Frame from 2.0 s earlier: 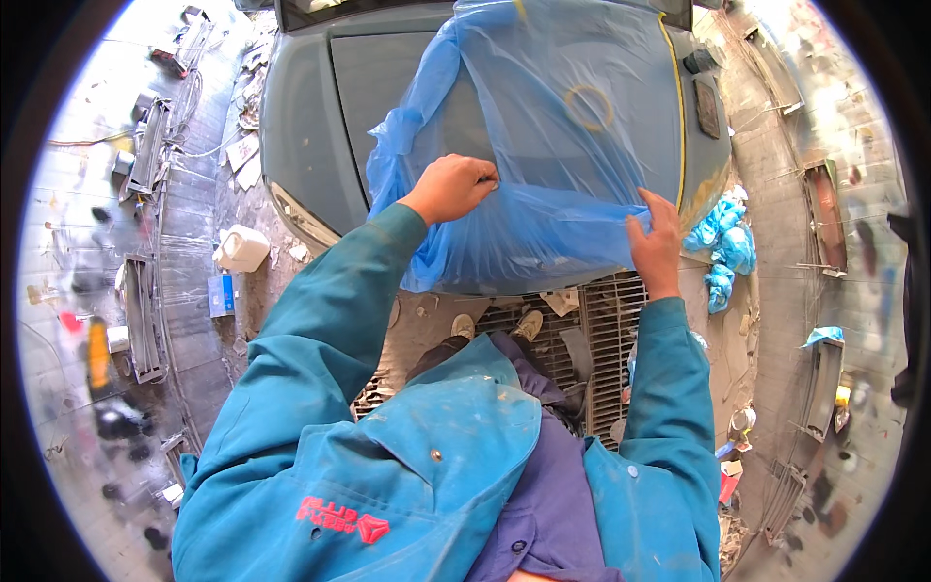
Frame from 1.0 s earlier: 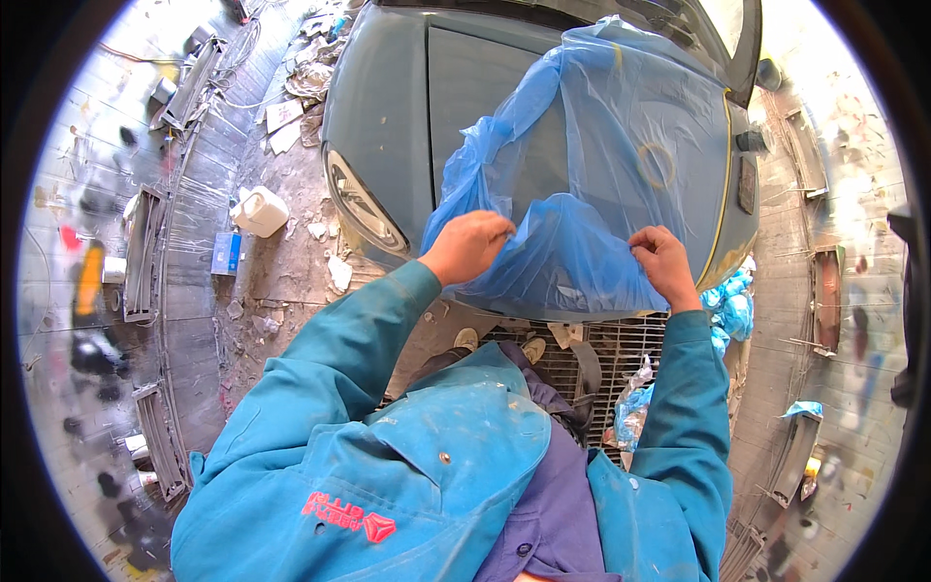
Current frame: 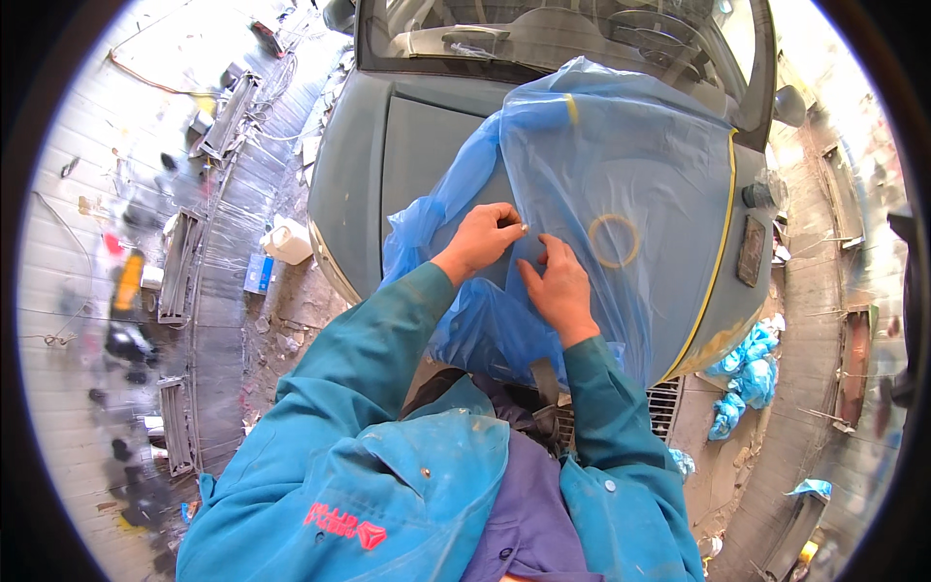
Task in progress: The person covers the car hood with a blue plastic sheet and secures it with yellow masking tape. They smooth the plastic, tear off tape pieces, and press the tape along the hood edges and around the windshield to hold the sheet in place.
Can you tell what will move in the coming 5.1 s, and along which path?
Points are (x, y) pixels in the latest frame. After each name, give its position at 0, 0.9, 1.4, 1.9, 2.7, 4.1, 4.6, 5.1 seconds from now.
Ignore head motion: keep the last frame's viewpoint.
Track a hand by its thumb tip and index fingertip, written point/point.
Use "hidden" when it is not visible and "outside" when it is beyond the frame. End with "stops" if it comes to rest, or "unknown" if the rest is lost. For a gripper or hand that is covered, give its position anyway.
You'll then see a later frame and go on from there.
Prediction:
blue plastic sheet: (589, 218) (643, 198) (589, 195) (604, 166) (620, 167) (583, 208) (597, 230) (600, 225)
yellow masking tape roll: (614, 240) (563, 217) (407, 196) (562, 211) (561, 218) (633, 223) (666, 388) (609, 371)
blue masking film roll with yellow end: (540, 112) (540, 112) (540, 112) (540, 112) (539, 86) (734, 222) stops
left hand: (527, 229)/(520, 228) (549, 242)/(557, 234) (414, 234)/(413, 219) (489, 146)/(491, 124) (533, 102)/(523, 81) (532, 340)/(587, 320) (527, 288)/(524, 285) (534, 268)/(512, 263)
right hand: (524, 262)/(541, 238) (602, 212)/(593, 221) (490, 220)/(498, 198) (585, 209)/(578, 203) (583, 210)/(589, 200) (639, 239)/(634, 232) (697, 394)/(684, 382) (598, 376)/(613, 354)

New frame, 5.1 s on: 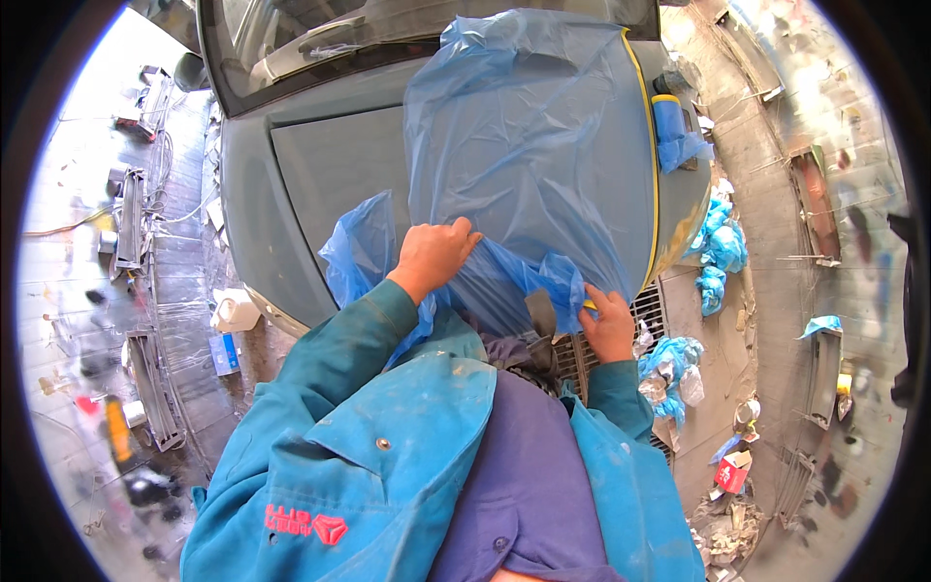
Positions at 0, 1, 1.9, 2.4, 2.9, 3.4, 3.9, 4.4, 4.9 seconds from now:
blue plastic sheet: (524, 167) (521, 174) (520, 192) (515, 194) (511, 170) stops
yellow masking tape roll: (591, 303) (631, 307) (566, 309) (567, 276) (573, 272) (520, 289) (501, 294) (471, 320) (450, 331)
left hand: (478, 237)/(455, 241) (552, 308)/(578, 294) (516, 346)/(547, 305) (478, 285)/(475, 279) (401, 236)/(396, 234) (487, 322)/(493, 284) (452, 308)/(458, 289) (428, 321)/(441, 314) (414, 331)/(420, 334)
right hand: (581, 311)/(587, 284) (656, 287)/(647, 276) (545, 344)/(539, 330) (533, 294)/(536, 279) (571, 293)/(564, 256) (559, 299)/(537, 247) (522, 309)/(508, 265) (485, 333)/(474, 321) (466, 338)/(448, 332)

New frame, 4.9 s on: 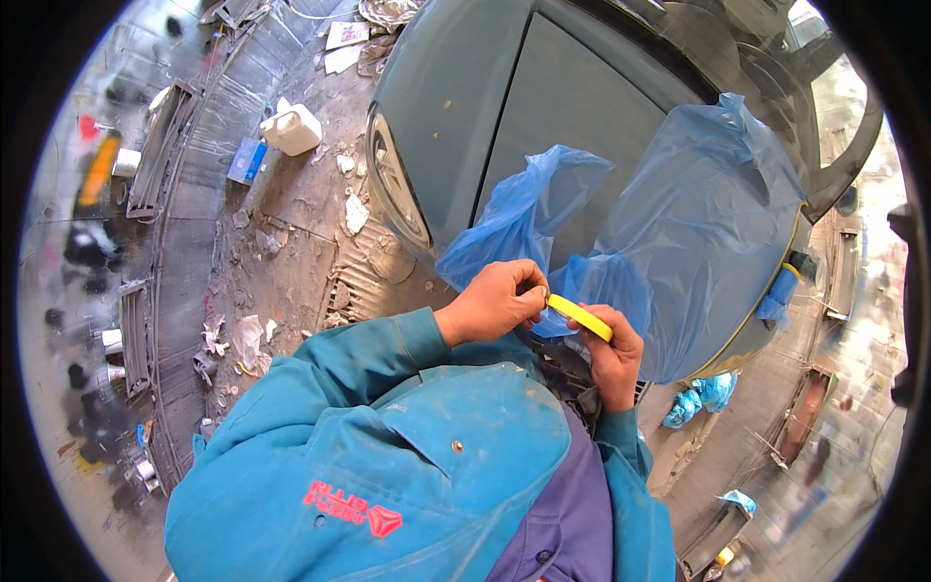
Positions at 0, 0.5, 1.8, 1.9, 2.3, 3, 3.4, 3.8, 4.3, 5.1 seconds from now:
yellow masking tape roll: (579, 317) (583, 315) (597, 310) (598, 309) (607, 314) (613, 320) (617, 312) (627, 303) (658, 272) (661, 266)
left hand: (543, 292)/(543, 297) (543, 293)/(550, 294) (586, 294)/(591, 274) (588, 298)/(591, 275) (594, 314)/(599, 287) (594, 321)/(597, 299) (598, 288)/(603, 278) (607, 258)/(602, 252) (629, 246)/(634, 241) (636, 243)/(634, 240)
right hand: (584, 331)/(581, 318) (583, 325)/(589, 321) (586, 329)/(594, 328) (589, 327)/(597, 328) (604, 321)/(604, 327) (608, 331)/(613, 332) (614, 325)/(618, 325) (629, 312)/(635, 307) (658, 279)/(664, 273) (662, 267)/(665, 264)

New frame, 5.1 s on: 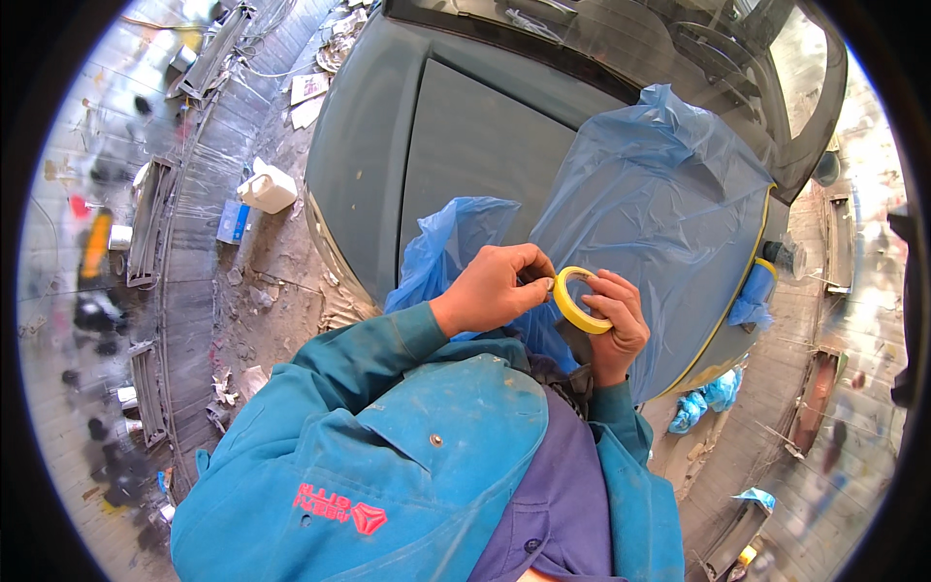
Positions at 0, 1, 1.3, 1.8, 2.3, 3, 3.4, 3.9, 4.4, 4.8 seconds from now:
yellow masking tape roll: (583, 300) (607, 271) (604, 271) (612, 251) (632, 196) (563, 151) (536, 138) (516, 123) stops
left hand: (546, 283)/(547, 279) (569, 255)/(573, 248) (566, 258)/(560, 253) (578, 227)/(573, 230) (593, 147)/(580, 147) (593, 127)/(600, 122) (577, 125)/(583, 117) (561, 110)/(566, 106) (563, 114)/(566, 113) (552, 115)/(566, 114)
right hand: (586, 300)/(586, 297) (615, 270)/(611, 267) (611, 269)/(608, 268) (618, 246)/(613, 243) (639, 203)/(619, 181) (597, 157)/(564, 144) (572, 144)/(538, 130) (553, 129)/(518, 116) stops

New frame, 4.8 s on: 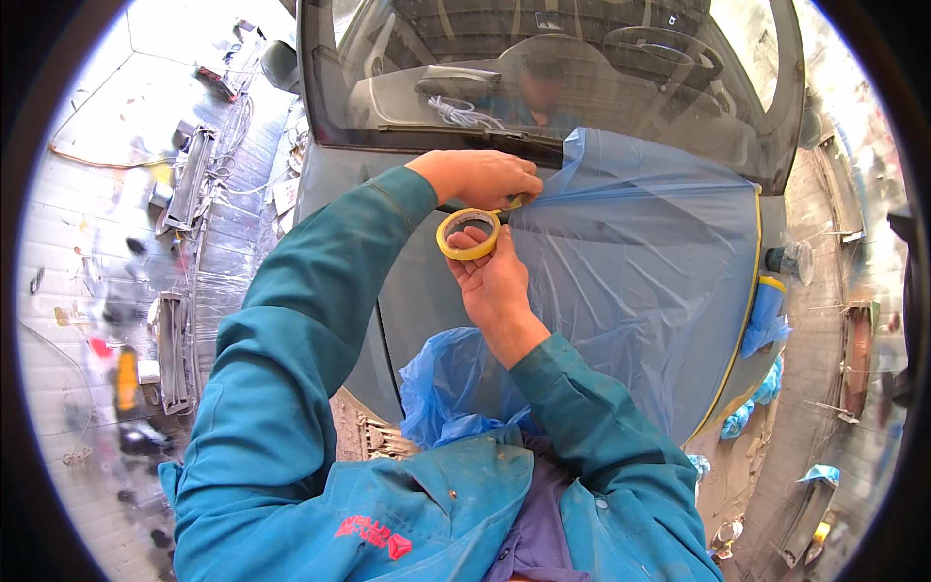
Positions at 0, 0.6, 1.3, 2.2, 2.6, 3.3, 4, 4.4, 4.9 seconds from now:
blue plastic sheet: (633, 276) (625, 276) (640, 279) (625, 285) (620, 321) (609, 334) (569, 377) stops
yellow masking tape roll: (468, 234) (443, 240) (416, 243) (393, 358) (532, 382) (551, 449) (496, 447) (486, 446) (512, 446)
left hand: (505, 207)/(519, 200) (505, 205)/(519, 196) (487, 203)/(501, 195) (496, 202)/(502, 188) (472, 333)/(460, 313) (465, 409)/(455, 386) (465, 467)/(459, 447) (463, 454)/(457, 451) (418, 371)/(415, 371)
right hand: (508, 229)/(470, 227) (484, 228)/(458, 235) (456, 223)/(435, 237) (371, 307)/(361, 315) (576, 349)/(549, 387) (578, 434)/(554, 461) (495, 466)/(507, 462) (480, 460)/(495, 455) (501, 436)/(520, 448)

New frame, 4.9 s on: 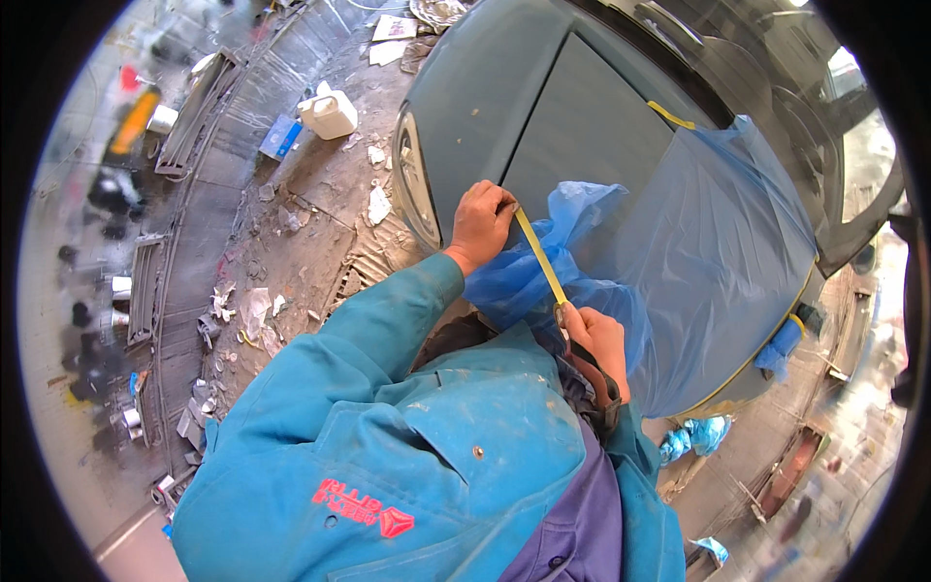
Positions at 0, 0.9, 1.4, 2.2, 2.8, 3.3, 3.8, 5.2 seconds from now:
blue plastic sheet: (698, 262) (698, 263) (705, 259) (699, 257) (707, 253) (699, 254) (699, 254) (725, 237)
yellow masking tape roll: (564, 323) (599, 312) (604, 308) (608, 301) (608, 300) (603, 281) (600, 284) hidden
left hand: (511, 204)/(508, 202) (541, 305)/(564, 267) (548, 301)/(560, 249) (491, 257)/(486, 198) (563, 299)/(585, 263) (563, 302)/(583, 272) (566, 297)/(583, 277) (578, 312)/(593, 270)
right hand: (564, 305)/(567, 330) (593, 283)/(604, 298) (598, 276)/(610, 292) (595, 267)/(614, 280) (602, 259)/(614, 277) (597, 267)/(606, 285) (592, 278)/(606, 289) (634, 232)/(642, 229)

